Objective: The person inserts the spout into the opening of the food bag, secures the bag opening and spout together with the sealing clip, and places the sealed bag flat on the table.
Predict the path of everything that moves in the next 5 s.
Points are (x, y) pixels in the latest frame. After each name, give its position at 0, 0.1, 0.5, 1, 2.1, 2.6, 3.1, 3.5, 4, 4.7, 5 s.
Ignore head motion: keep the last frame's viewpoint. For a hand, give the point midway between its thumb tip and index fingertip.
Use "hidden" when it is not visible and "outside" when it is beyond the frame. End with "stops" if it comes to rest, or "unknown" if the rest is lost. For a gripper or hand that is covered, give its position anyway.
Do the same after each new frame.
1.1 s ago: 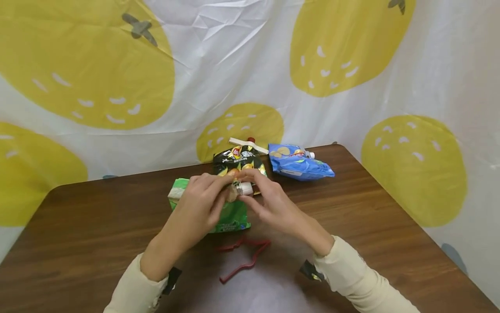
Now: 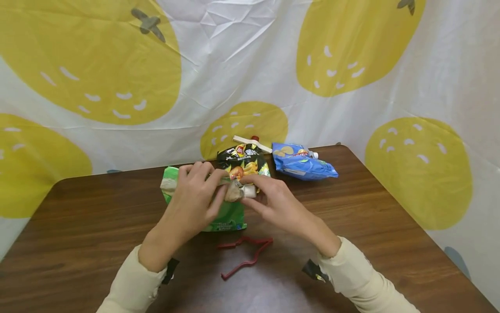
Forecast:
white plastic spout: (248, 190) (247, 192) (247, 193) (246, 192) (247, 186) (244, 189) (240, 187) (236, 183) stops
red sealing clip: (248, 254) (248, 254) (248, 254) (248, 254) (248, 254) (248, 254) (248, 254) (248, 254) (249, 266) (262, 210) (240, 188)
left hand: (232, 179) (232, 183) (232, 180) (238, 184) (240, 185) (241, 188) (237, 188) (234, 182) stops
right hand: (244, 190) (242, 189) (243, 193) (242, 190) (244, 186) (243, 188) (243, 186) (252, 193) (266, 269) (274, 221) (255, 202)

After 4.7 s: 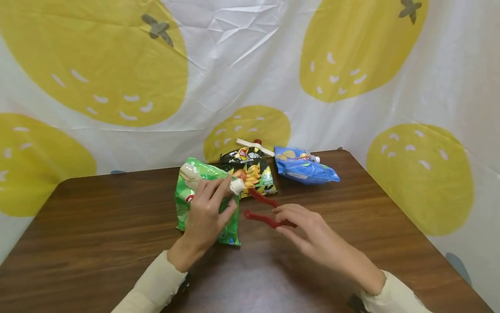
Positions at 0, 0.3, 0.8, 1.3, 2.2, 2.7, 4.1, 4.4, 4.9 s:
green chip bag: (207, 203) (208, 203) (210, 204) (215, 206) (216, 210) (218, 217) (212, 219) (209, 222) (193, 221)
white plastic spout: (237, 186) (239, 187) (236, 182) (246, 185) (247, 194) (249, 196) (248, 205) (243, 205) (229, 201)
red sealing clip: (266, 211) (246, 189) (227, 182) (233, 180) (235, 188) (236, 192) (233, 198) (230, 202) (215, 196)
left hand: (235, 184) (237, 186) (232, 182) (239, 190) (220, 173) (235, 187) (241, 200) (234, 194) (189, 216)
right hand: (276, 223) (258, 204) (241, 198) (251, 192) (243, 191) (242, 193) (238, 204) (239, 209) (231, 207)

